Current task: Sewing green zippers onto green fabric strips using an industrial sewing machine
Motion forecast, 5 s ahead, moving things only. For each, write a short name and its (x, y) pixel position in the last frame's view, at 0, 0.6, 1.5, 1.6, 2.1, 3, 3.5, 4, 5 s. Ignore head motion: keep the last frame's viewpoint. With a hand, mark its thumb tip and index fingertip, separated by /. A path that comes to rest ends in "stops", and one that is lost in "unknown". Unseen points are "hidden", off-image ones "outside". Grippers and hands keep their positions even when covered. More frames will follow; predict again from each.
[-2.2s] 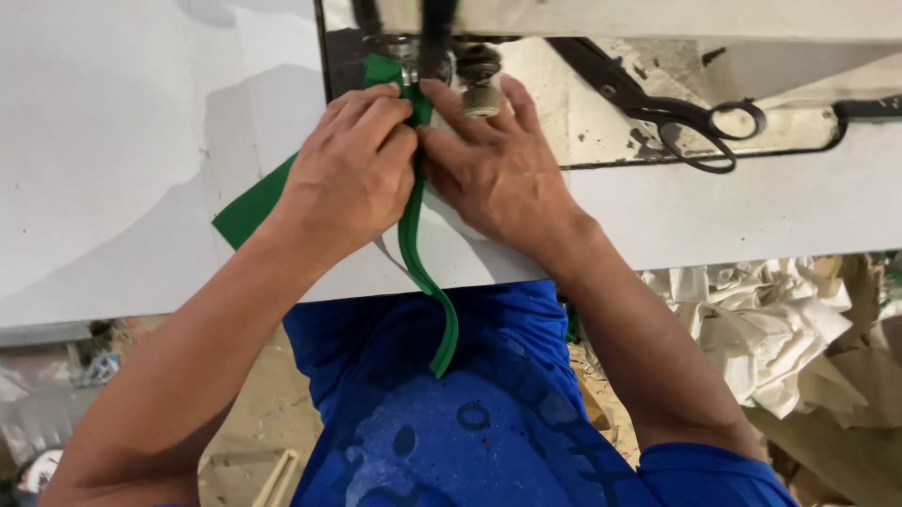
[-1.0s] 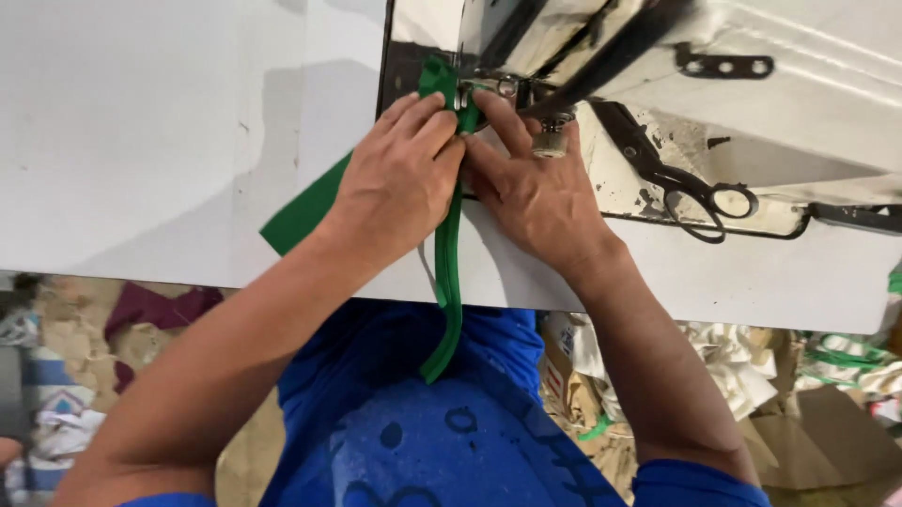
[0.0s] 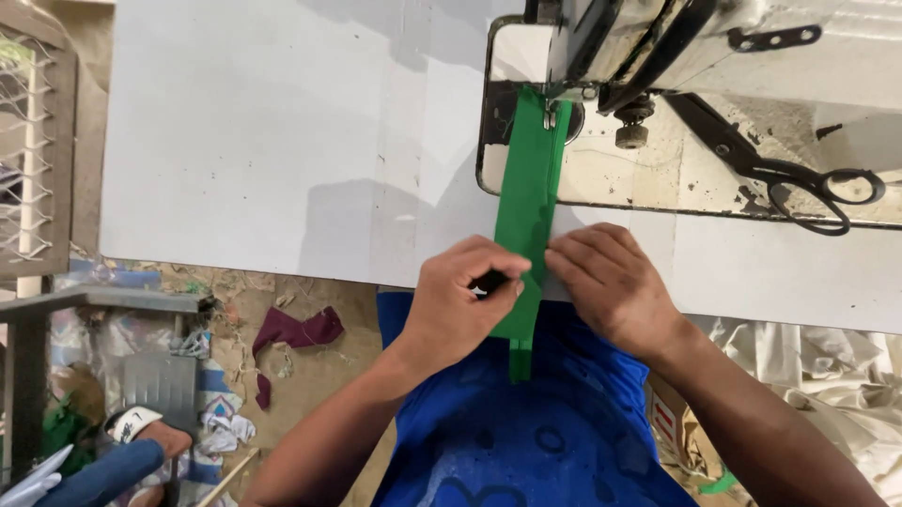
green fabric strip: (523, 218) (516, 230) (513, 207) (521, 200) (524, 196) (524, 205) (521, 205) (524, 186) (526, 167)
green zipper: (544, 232) (538, 227) (540, 231) (547, 218) (551, 208) (553, 211) (554, 210) (545, 217) (543, 196)
left hand: (524, 286)/(527, 267) (516, 310)/(521, 282) (473, 248)/(468, 238) (506, 274)/(485, 271) (540, 283)/(516, 291) (542, 178)/(544, 161) (520, 191)/(538, 178) (532, 169)/(544, 151) (535, 157)/(539, 142)
right hand: (555, 271)/(546, 258) (545, 194)/(542, 193) (541, 215)/(541, 208) (540, 221)/(538, 213) (543, 219)/(541, 216) (544, 215)/(543, 205) (553, 211)/(545, 204) (559, 181)/(549, 179) (547, 175)/(545, 165)

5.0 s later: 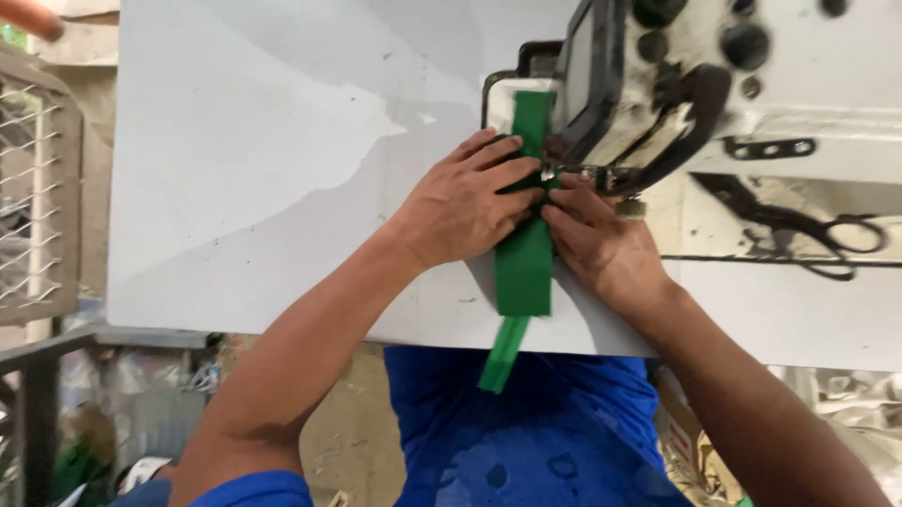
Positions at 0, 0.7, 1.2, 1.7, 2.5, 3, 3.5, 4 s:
green fabric strip: (526, 218) (521, 211) (534, 212) (531, 201) (538, 180) (547, 191) (528, 183) (531, 187)
green zipper: (544, 246) (543, 224) (549, 237) (558, 240) (526, 244) (526, 256) (560, 231) (558, 232)
left hand: (534, 210)/(537, 194) (534, 294)/(539, 287) (541, 291)/(546, 288) (563, 328)/(539, 229) (506, 198)/(516, 190) (550, 181)/(552, 185) (537, 257)/(556, 234) (541, 258)/(551, 250)
right hand: (547, 226)/(544, 215) (548, 224)/(545, 223) (542, 246)/(543, 242) (534, 287)/(544, 254) (573, 196)/(564, 194) (563, 226)/(574, 203) (558, 311)/(565, 297) (548, 316)/(552, 301)

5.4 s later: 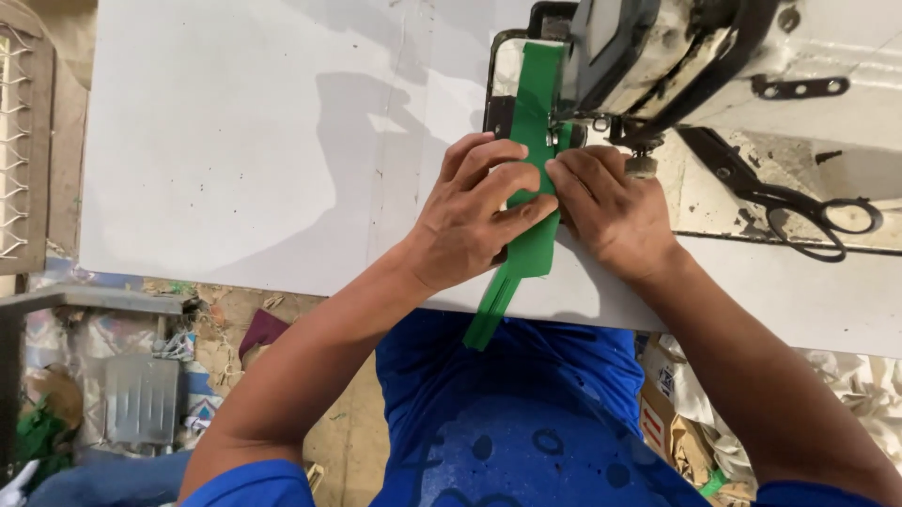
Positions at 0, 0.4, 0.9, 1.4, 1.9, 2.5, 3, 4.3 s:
green fabric strip: (533, 155) (537, 164) (538, 164) (532, 158) (538, 116) (535, 117) (532, 116) (534, 154)
green zipper: (554, 190) (559, 194) (555, 185) (553, 177) (554, 164) (551, 160) (551, 171) (551, 207)
left hand: (547, 201)/(545, 208) (490, 210)/(541, 133) (525, 206)/(543, 184) (530, 202)/(536, 197) (523, 172)/(542, 166) (548, 222)/(542, 161) (526, 242)/(539, 165) (535, 241)/(537, 199)
right hand: (562, 185)/(552, 171) (550, 210)/(552, 187) (547, 217)/(546, 197) (556, 206)/(548, 193) (558, 185)/(552, 165) (537, 198)/(539, 185) (540, 210)/(542, 200) (544, 245)/(541, 244)

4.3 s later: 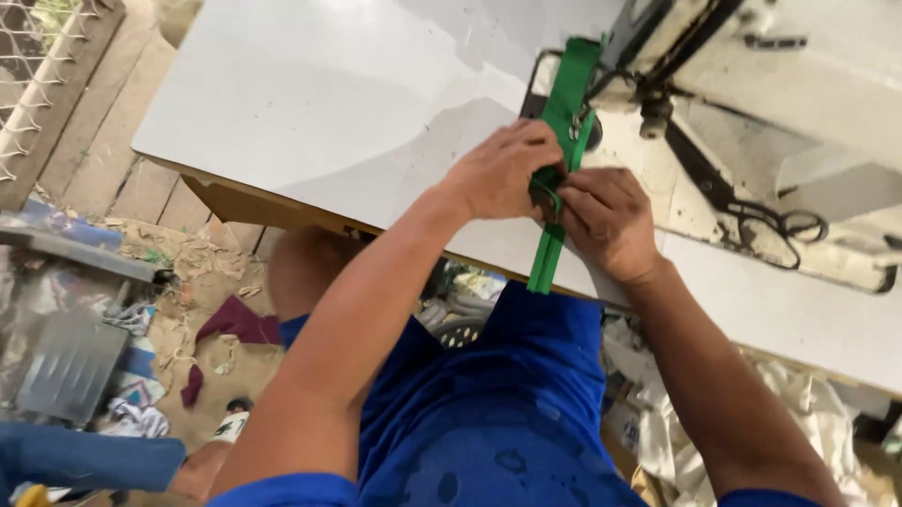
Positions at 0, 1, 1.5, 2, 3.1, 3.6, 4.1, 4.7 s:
green fabric strip: (562, 120) (554, 118) (555, 136) (559, 129) (567, 126) (564, 123) (570, 107) (575, 89)
green zipper: (568, 169) (566, 161) (571, 169) (574, 162) (584, 164) (581, 158) (584, 144) (588, 128)
left hand: (546, 208)/(555, 168) (541, 256)/(533, 239) (547, 248)/(542, 242) (544, 233)/(531, 236) (553, 197)/(574, 163) (555, 193)/(565, 176) (549, 173)/(559, 167) (551, 149)/(562, 157)
right hand: (559, 195)/(557, 193) (549, 208)/(551, 203) (553, 207)/(554, 207) (555, 203)/(555, 205) (566, 215)/(565, 211) (564, 216)/(562, 211) (566, 209)/(566, 198) (571, 186)/(569, 175)

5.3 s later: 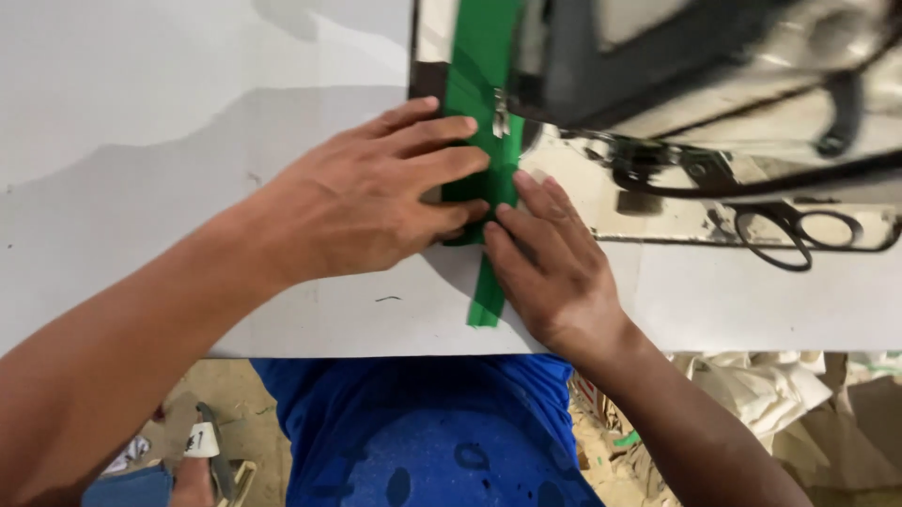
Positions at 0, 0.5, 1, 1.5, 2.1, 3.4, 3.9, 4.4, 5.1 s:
green fabric strip: (479, 92) (471, 70) (462, 77) (467, 48) (453, 77) (468, 37) (460, 41) (456, 47) (457, 63)
green zipper: (507, 155) (493, 160) (494, 168) (500, 155) (489, 173) (500, 151) (495, 155) (487, 165) (492, 159)
left hand: (460, 216)/(468, 211) (442, 209)/(469, 193) (480, 269)/(468, 157) (482, 273)/(481, 185) (472, 280)/(465, 219) (474, 212)/(471, 161) (465, 169)/(460, 164) (461, 166)/(453, 167) (467, 168)/(472, 156)
right hand: (496, 240)/(491, 232) (494, 213)/(486, 206) (490, 213)/(492, 205) (493, 212)/(493, 206) (492, 235)/(483, 206) (560, 147)/(516, 139) (557, 128)/(525, 105) (484, 171)/(491, 169) (696, 271)/(722, 243)

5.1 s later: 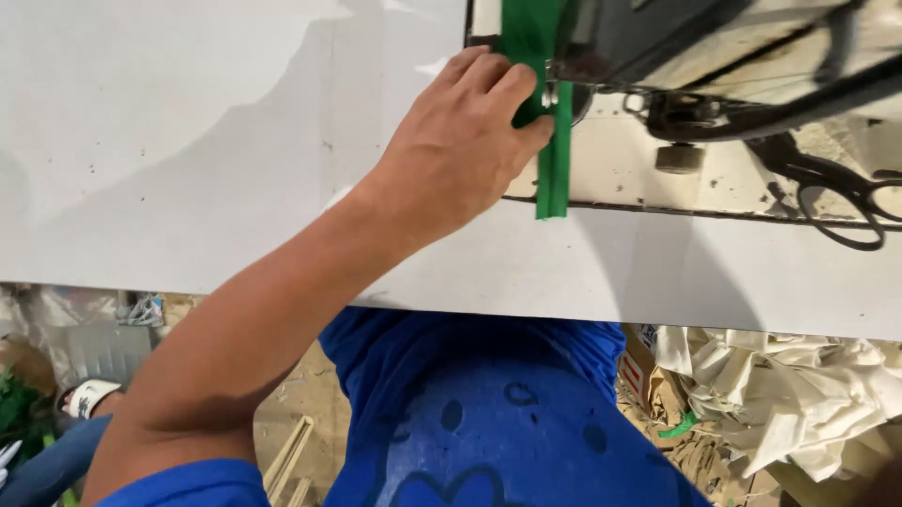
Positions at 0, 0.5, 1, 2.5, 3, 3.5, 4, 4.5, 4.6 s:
green fabric strip: (530, 35) (530, 7) outside (528, 28) (530, 31) (509, 55) (533, 48) (534, 48) (535, 36)
green zipper: (558, 127) (557, 103) (555, 106) (549, 135) (542, 143) (541, 150) (559, 136) (553, 139) (556, 131)
left hand: (534, 135)/(539, 124) (552, 174)/(535, 133) (551, 169)/(533, 137) (516, 123)/(506, 140) (515, 107)/(510, 124) (518, 123)/(500, 138) (529, 136)/(520, 133) (539, 140)/(536, 129) (538, 138)/(536, 130)

